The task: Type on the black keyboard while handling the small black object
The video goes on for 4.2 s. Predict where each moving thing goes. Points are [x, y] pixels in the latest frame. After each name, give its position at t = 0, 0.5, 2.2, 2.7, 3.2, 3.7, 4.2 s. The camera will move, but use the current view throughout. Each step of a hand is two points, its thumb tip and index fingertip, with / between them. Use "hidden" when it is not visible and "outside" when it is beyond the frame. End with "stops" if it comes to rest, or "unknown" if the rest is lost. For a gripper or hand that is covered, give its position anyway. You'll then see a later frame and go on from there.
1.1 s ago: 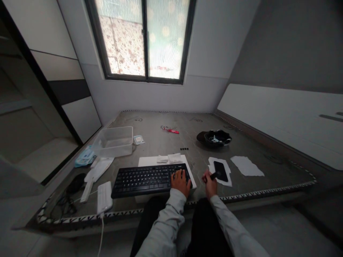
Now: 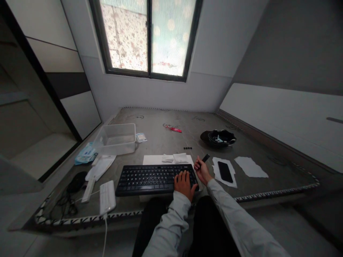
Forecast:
small black-handled tool: [203, 161] [202, 159] hidden hidden [208, 169] [211, 165] [206, 166]
left hand: [197, 184]/[189, 172] [196, 184]/[189, 172] [191, 178]/[192, 173] [192, 176]/[192, 173] [192, 176]/[193, 172] [194, 177]/[194, 173] [188, 170]/[188, 167]

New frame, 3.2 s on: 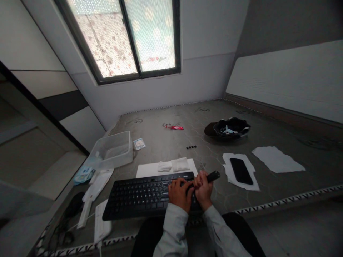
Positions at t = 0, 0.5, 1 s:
left hand: [191, 188]/[193, 183] [194, 189]/[193, 184] [184, 181]/[184, 177]

